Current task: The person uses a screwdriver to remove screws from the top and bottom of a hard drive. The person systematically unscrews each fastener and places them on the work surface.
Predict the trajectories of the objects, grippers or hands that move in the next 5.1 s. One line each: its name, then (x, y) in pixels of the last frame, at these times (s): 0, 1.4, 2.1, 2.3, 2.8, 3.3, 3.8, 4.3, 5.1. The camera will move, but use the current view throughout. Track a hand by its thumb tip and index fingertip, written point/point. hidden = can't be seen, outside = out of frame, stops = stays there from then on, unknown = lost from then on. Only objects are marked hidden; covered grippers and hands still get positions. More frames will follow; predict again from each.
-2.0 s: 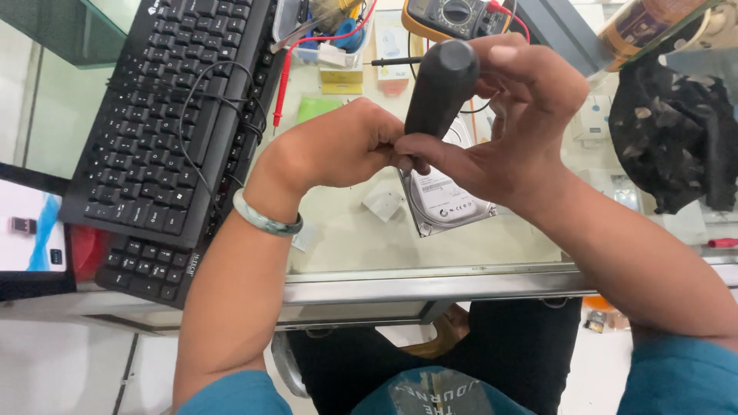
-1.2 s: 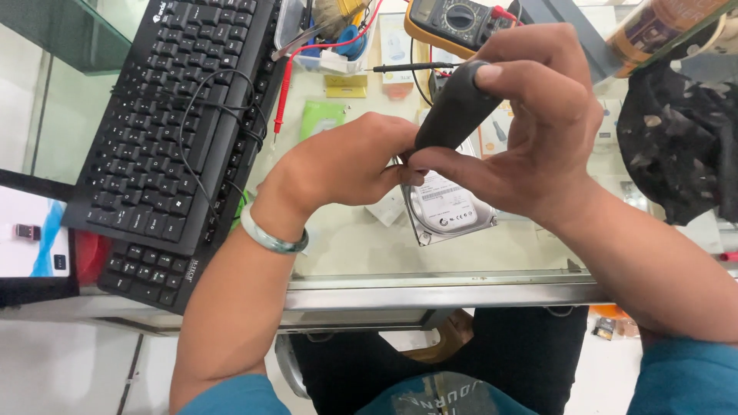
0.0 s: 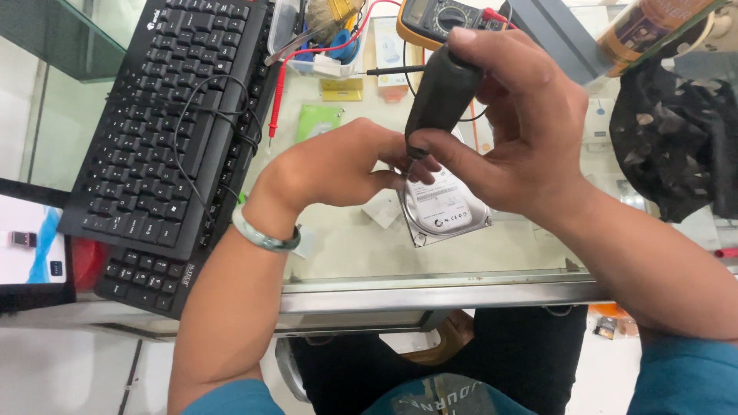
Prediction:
black-handled screwdriver: (438, 104) (456, 106) (462, 106) (461, 99) (446, 103) (436, 109) (455, 111) (458, 112) (442, 95)
left hand: (395, 177)/(428, 173) (395, 187)/(385, 192) (395, 186)/(378, 187) (394, 187)/(380, 181) (391, 181)/(377, 184) (393, 184)/(378, 185) (399, 184)/(380, 184) (399, 185)/(384, 181) (398, 186)/(384, 186)
right hand: (417, 139)/(466, 41) (438, 142)/(461, 36) (454, 124)/(473, 39) (424, 124)/(472, 14) (415, 142)/(458, 40) (429, 139)/(460, 33) (460, 137)/(467, 37) (441, 140)/(459, 42) (442, 134)/(488, 31)

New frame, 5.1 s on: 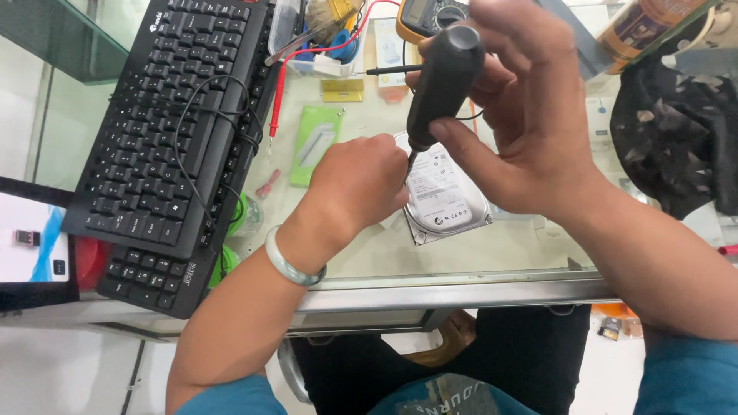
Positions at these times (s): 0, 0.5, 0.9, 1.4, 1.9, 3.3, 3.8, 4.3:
black-handled screwdriver: (439, 90) (453, 98) (450, 97) (459, 106) (491, 96) (616, 114) (591, 109) (589, 100)
left hand: (398, 184)/(384, 185) (394, 184)/(384, 186) (399, 182)/(382, 185) (394, 183)/(387, 183) (389, 177)/(376, 172) (316, 104)/(315, 107) (314, 111)/(326, 107) (314, 100)/(329, 98)
right hand: (440, 130)/(483, 26) (458, 125)/(464, 27) (465, 129)/(452, 28) (450, 135)/(461, 27) (450, 126)/outside (579, 124)/outside (549, 119)/(722, 60) (547, 116)/(679, 61)

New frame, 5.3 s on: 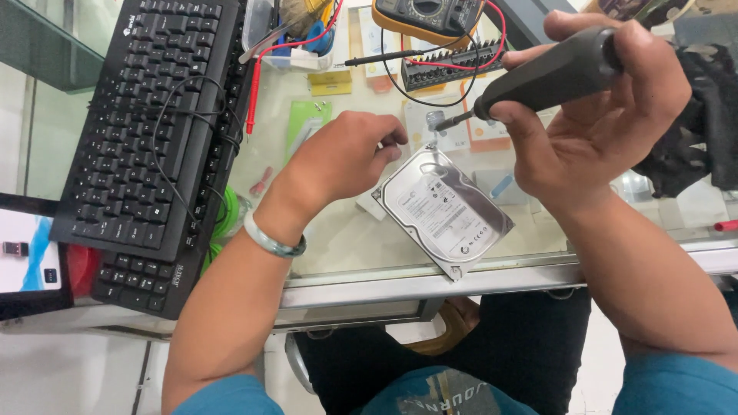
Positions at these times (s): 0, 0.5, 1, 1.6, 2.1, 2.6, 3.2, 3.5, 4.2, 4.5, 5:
black-handled screwdriver: (536, 81) (517, 98) (510, 95) (471, 74) (477, 60) (473, 72) (475, 64) (479, 77) (483, 63) (490, 55) (499, 55)
left hand: (394, 151)/(400, 145) (425, 144)/(445, 128) (427, 142)/(445, 129) (432, 141)/(454, 135) (456, 147)/(426, 134) (432, 142)/(450, 139) (426, 145)/(450, 122) (426, 146)/(441, 129) (441, 148)/(427, 136) (439, 152)/(437, 129) (422, 148)/(443, 109)
right hand: (499, 111)/(624, 43) (477, 131)/(592, 68) (472, 127)/(581, 65) (463, 116)/(536, 34) (453, 93)/(582, 12) (437, 114)/(534, 32) (464, 99)/(542, 11) (431, 138)/(549, 32) (463, 104)/(591, 13) (448, 113)/(555, 22) (452, 102)/(572, 7)

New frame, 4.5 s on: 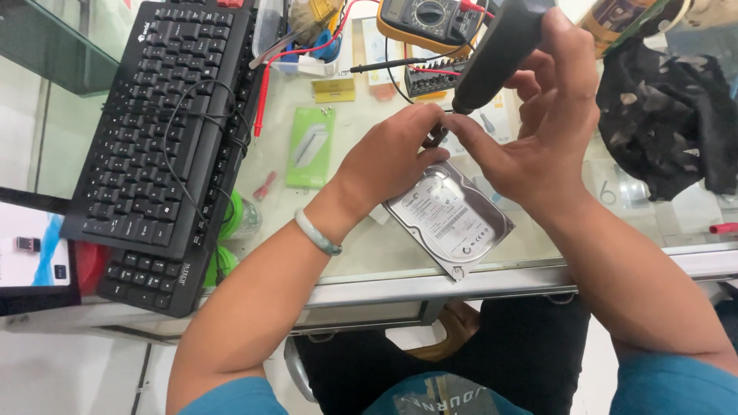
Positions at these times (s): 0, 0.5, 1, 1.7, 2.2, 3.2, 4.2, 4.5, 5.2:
black-handled screwdriver: (492, 60) (501, 60) (509, 69) (509, 62) (524, 82) (505, 62) (517, 70) (518, 63) (528, 57)
left hand: (442, 155)/(440, 133) (425, 151)/(446, 114) (425, 147)/(444, 124) (434, 141)/(465, 102) (423, 146)/(458, 101) (431, 142)/(456, 109) (428, 144)/(458, 106) (422, 141)/(460, 96) (420, 140)/(463, 95)
right hand: (452, 115)/(553, 29) (455, 105)/(569, 16) (460, 114)/(576, 12) (480, 104)/(576, 14) (485, 111)/(589, 19) (486, 109)/(574, 9) (471, 108)/(578, 20) (489, 102)/(599, 6) (483, 91)/outside

